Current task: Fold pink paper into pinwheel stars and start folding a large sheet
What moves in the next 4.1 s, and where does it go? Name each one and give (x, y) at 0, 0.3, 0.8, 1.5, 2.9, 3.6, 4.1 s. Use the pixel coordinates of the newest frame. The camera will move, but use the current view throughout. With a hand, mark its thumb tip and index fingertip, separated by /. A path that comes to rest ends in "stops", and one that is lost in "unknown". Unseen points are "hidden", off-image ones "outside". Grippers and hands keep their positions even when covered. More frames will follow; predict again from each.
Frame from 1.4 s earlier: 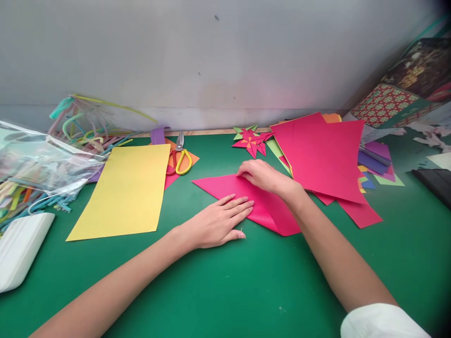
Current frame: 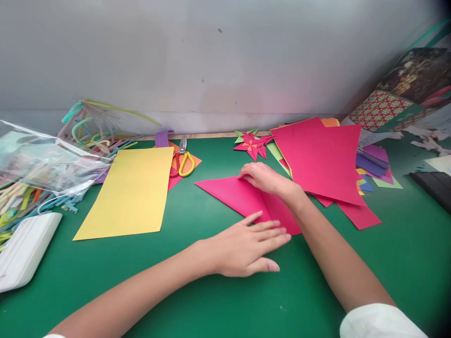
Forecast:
left hand: (279, 270)/(290, 236) (238, 223)/(246, 200) (213, 217)/(222, 193) (226, 212)/(232, 192) (263, 264)/(271, 230) (242, 217)/(248, 195) (211, 216)/(218, 192)
right hand: (245, 175)/(239, 179) (245, 175)/(239, 179) (245, 175)/(239, 180) (245, 174)/(238, 179) (254, 174)/(239, 178) stops

